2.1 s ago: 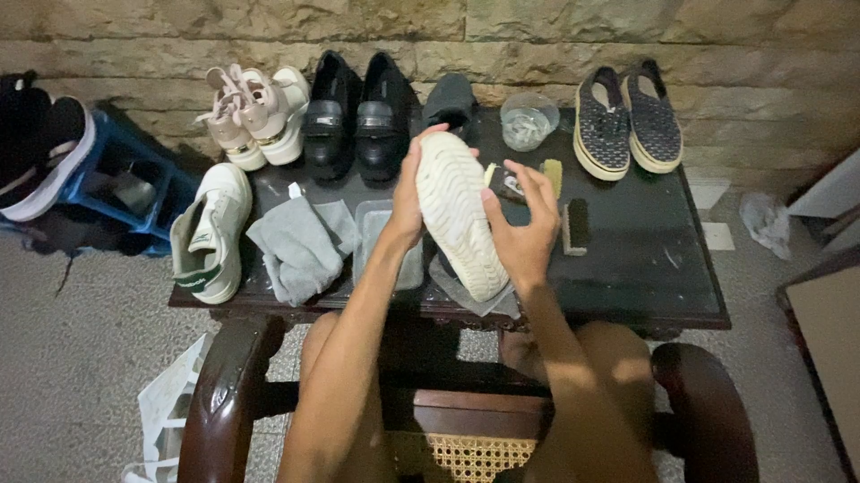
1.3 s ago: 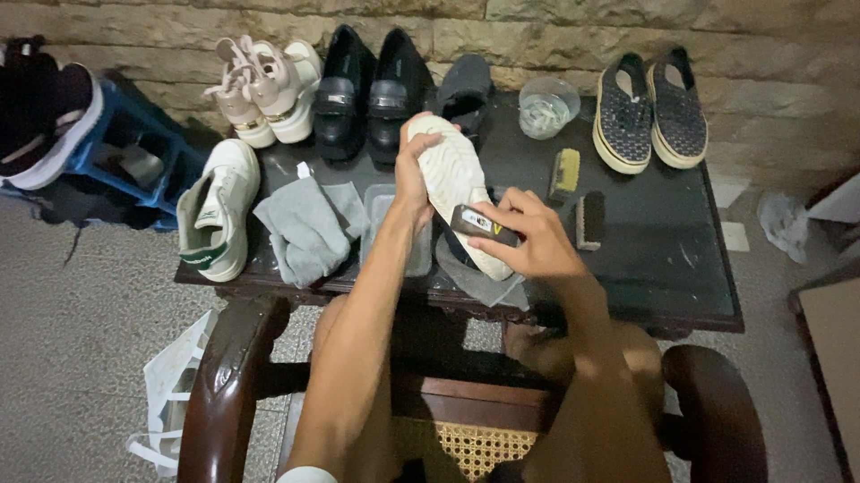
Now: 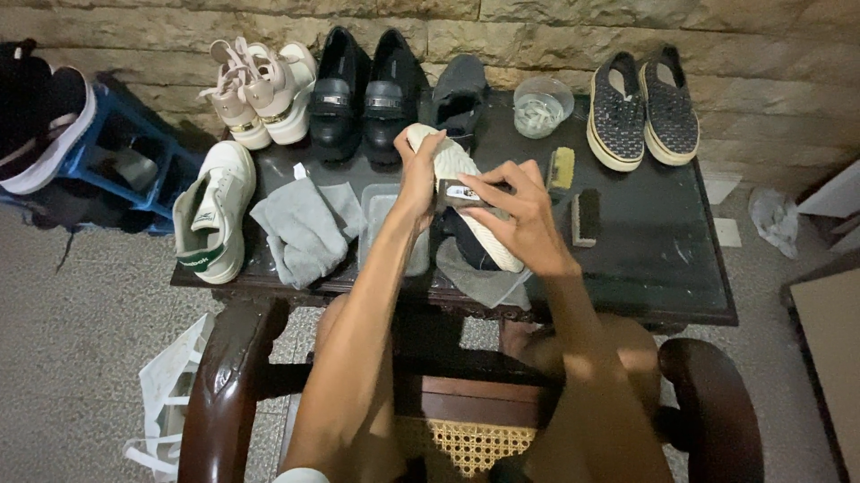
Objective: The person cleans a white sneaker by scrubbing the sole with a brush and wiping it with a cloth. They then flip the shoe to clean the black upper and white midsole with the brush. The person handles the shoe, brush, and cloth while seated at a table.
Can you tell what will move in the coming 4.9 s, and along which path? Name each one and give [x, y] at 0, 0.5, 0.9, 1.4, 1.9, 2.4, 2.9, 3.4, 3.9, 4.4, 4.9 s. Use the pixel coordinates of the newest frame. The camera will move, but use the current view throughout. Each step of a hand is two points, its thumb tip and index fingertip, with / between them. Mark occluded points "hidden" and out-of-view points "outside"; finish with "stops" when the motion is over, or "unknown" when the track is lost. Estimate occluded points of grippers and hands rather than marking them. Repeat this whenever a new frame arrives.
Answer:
black sneaker with white sole: [464, 201] [482, 213] [481, 214] [480, 213] [477, 212] [475, 212] [478, 216] [478, 210] [468, 206] [479, 210] [474, 202]
black brush with pale yellow bristles: [469, 193] [486, 194] [484, 192] [483, 192] [483, 192] [483, 199] [481, 194] [512, 165] [491, 198] [497, 183] [467, 211]
left hand: [450, 129]/[420, 124] [459, 129]/[445, 131] [458, 126]/[447, 131] [435, 125]/[437, 131] [431, 124]/[438, 133] [432, 124]/[439, 133] [435, 127]/[445, 135] [445, 124]/[461, 119] [425, 120]/[452, 114] [448, 131]/[470, 120] [435, 128]/[465, 118]
right hand: [466, 211]/[459, 179] [479, 213]/[475, 176] [480, 209]/[476, 177] [478, 207]/[473, 178] [473, 210]/[468, 174] [478, 212]/[467, 182] [473, 211]/[464, 178] [500, 181]/[504, 145] [482, 211]/[480, 179] [493, 190]/[493, 166] [472, 217]/[452, 207]

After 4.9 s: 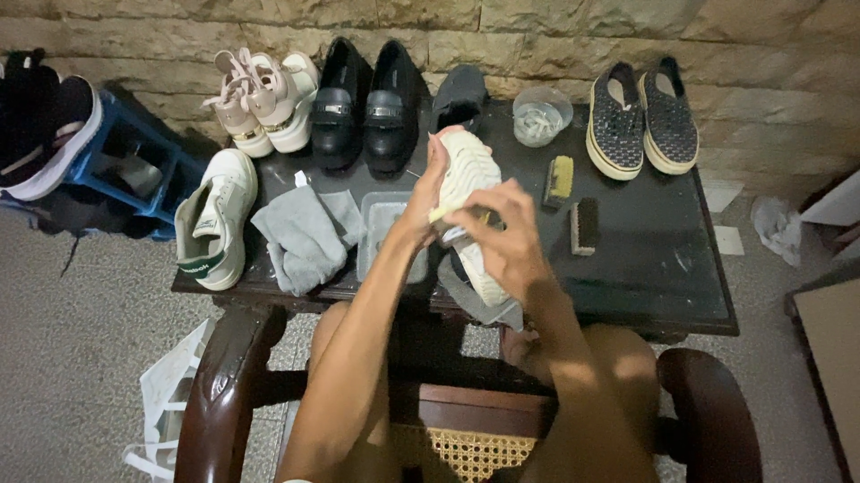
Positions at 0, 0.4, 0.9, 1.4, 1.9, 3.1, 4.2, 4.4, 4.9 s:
black sneaker with white sole: [472, 212] [465, 200] [480, 216] [481, 231] [486, 232] [484, 231] [492, 233] [485, 228] [466, 219]
black brush with pale yellow bristles: [464, 221] [472, 214] [481, 219] [499, 198] [523, 170] [507, 191] [535, 166] [517, 179] [544, 230]
left hand: [432, 138]/[463, 129] [409, 139]/[471, 124] [431, 151]/[489, 140] [431, 161]/[492, 146] [451, 158]/[501, 149] [427, 176]/[486, 145] [497, 230]/[483, 137] [493, 224]/[475, 138] [442, 165]/[445, 117]
right hand: [469, 227]/[448, 218] [439, 228]/[465, 189] [450, 228]/[456, 206] [466, 200]/[480, 180] [494, 177]/[508, 153] [472, 200]/[484, 172] [506, 166]/[519, 140] [488, 180]/[494, 161] [520, 257]/[549, 212]

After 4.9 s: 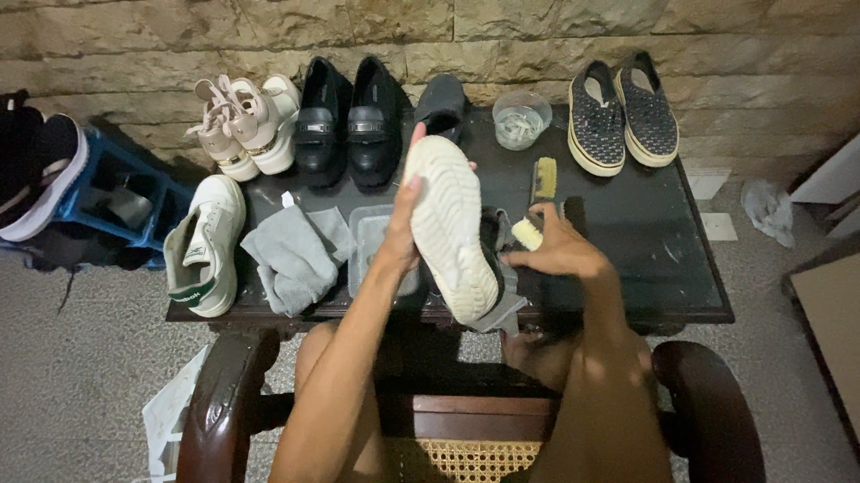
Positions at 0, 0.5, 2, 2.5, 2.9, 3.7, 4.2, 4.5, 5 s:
black sneaker with white sole: [449, 228] [429, 221] [451, 201] [451, 218] [440, 218] [425, 188] [424, 191] [430, 210] [439, 218]
dark gray cloth: [503, 282] [503, 282] [485, 233] [513, 183] [475, 209] [449, 232] [444, 238] [539, 206] [467, 215]
left hand: [419, 178]/[420, 130] [371, 171]/[388, 121] [424, 166]/[446, 138] [431, 162]/[455, 126] [425, 158]/[439, 129] [382, 142]/[414, 121] [379, 144]/[412, 118] [373, 143]/[408, 116] [418, 159]/[447, 131]
right hand: [508, 261]/[534, 214] [528, 216]/[546, 183] [465, 241]/[443, 254] [516, 185]/[533, 154] [467, 222]/[443, 236] [431, 254]/[466, 186] [465, 248]/[476, 183] [557, 226]/[572, 205] [466, 219]/[493, 164]

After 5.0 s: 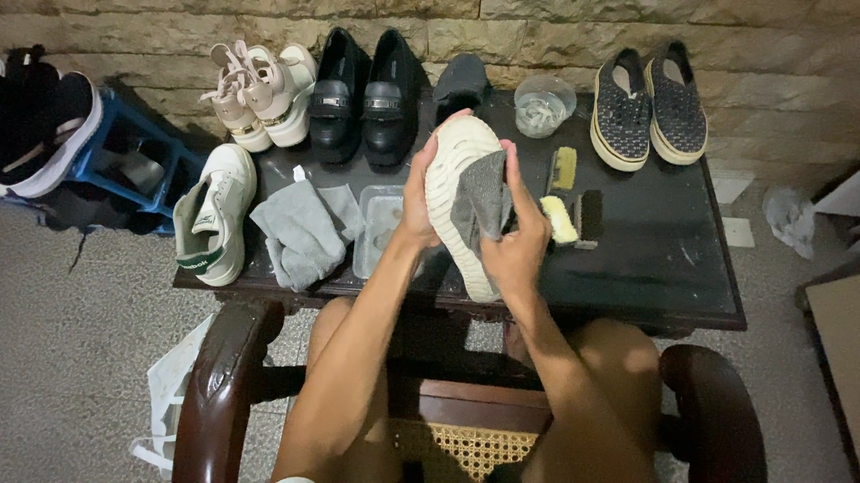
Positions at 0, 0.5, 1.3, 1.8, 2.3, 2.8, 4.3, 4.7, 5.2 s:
black sneaker with white sole: [453, 201] [468, 210] [467, 212] [467, 213] [471, 214] [463, 209] [464, 191] [464, 161] [481, 203]
dark gray cloth: [484, 199] [561, 195] [540, 208] [513, 215] [518, 216] [526, 214] [522, 237] [466, 215] [535, 207]
left hand: [436, 139]/[468, 111] [435, 140]/[472, 112] [439, 137]/[472, 113] [455, 139]/[484, 111] [455, 141]/[484, 115] [431, 136]/[461, 111] [454, 129]/[438, 105] [460, 135]/[443, 114] [488, 161]/[477, 105]
right hand: [481, 204]/[514, 147] [562, 172]/[555, 151] [563, 156]/[577, 167] [487, 201]/[510, 160] [497, 206]/[515, 170] [531, 177]/[550, 167] [532, 206]/[515, 184] [471, 210]/[482, 182] [577, 161]/[600, 153]

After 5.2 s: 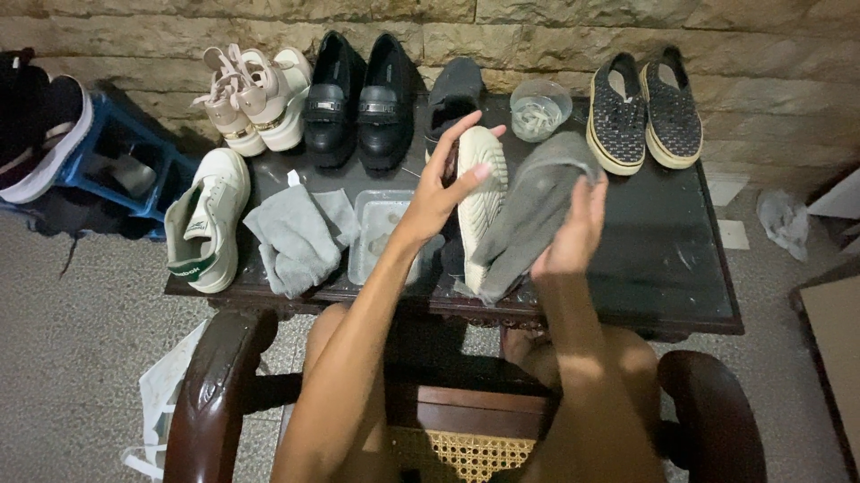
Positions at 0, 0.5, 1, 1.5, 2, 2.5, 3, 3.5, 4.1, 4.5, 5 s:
black sneaker with white sole: [478, 208] [464, 217] [473, 217] [468, 224] [473, 226] [475, 226] [469, 223] [475, 198] [488, 168] [458, 189] [447, 198]
dark gray cloth: [532, 212] [509, 194] [539, 211] [532, 202] [546, 213] [537, 221] [521, 213] [555, 243] [493, 248] [533, 248] [507, 284]
left hand: [485, 166]/[474, 110] [465, 190]/[488, 122] [458, 207]/[497, 134] [473, 203]/[497, 179] [470, 202]/[495, 175] [484, 199]/[492, 162] [497, 210]/[484, 158] [489, 180]/[461, 131] [493, 198]/[469, 138] [481, 180]/[430, 120] [440, 157]/[381, 116]
right hand: [575, 166]/[597, 158] [489, 187]/[508, 150] [541, 183]/[538, 174] [497, 186]/[518, 176] [530, 181]/[535, 172] [524, 179]/[529, 168] [506, 184]/[524, 147] [555, 177]/[554, 161] [472, 198]/[480, 193] [549, 174]/[556, 169] [494, 198]/[488, 175]

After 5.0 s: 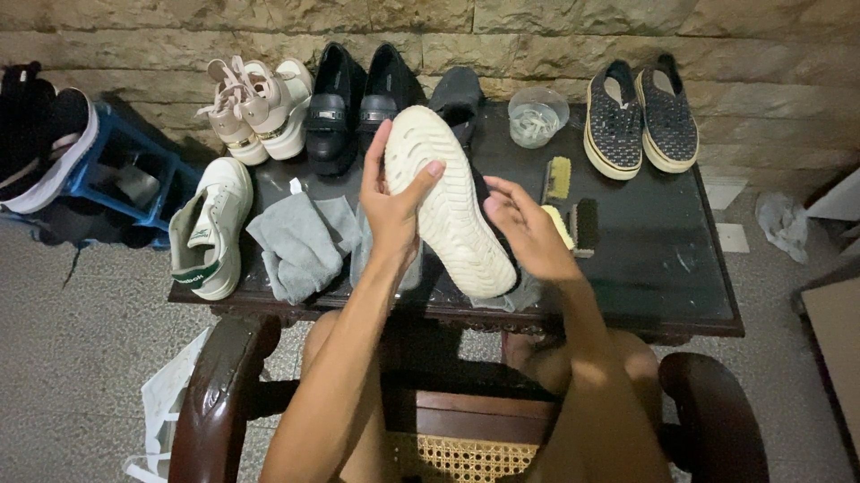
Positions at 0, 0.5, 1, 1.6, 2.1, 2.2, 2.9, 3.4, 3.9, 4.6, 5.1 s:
black sneaker with white sole: [447, 203] [501, 155] [456, 133] [442, 129] [453, 133] [450, 133] [445, 135] stops
left hand: [440, 163]/[381, 123] [506, 213]/[465, 135] [481, 194]/[416, 130] [488, 203]/[405, 150] [491, 207]/[412, 153] [489, 206]/[409, 152] [489, 208]/[409, 153] [485, 203]/[404, 152] [481, 204]/[402, 150] [474, 194]/[399, 145] [481, 201]/[406, 146]
right hand: [494, 202]/[487, 180] [536, 171]/[530, 154] [495, 218]/[501, 156] [496, 207]/[495, 172] [512, 196]/[503, 178] [512, 197]/[501, 179] [502, 207]/[501, 182] [500, 204]/[494, 177] [493, 206]/[493, 181] [519, 187]/[508, 183] [494, 200]/[497, 189]

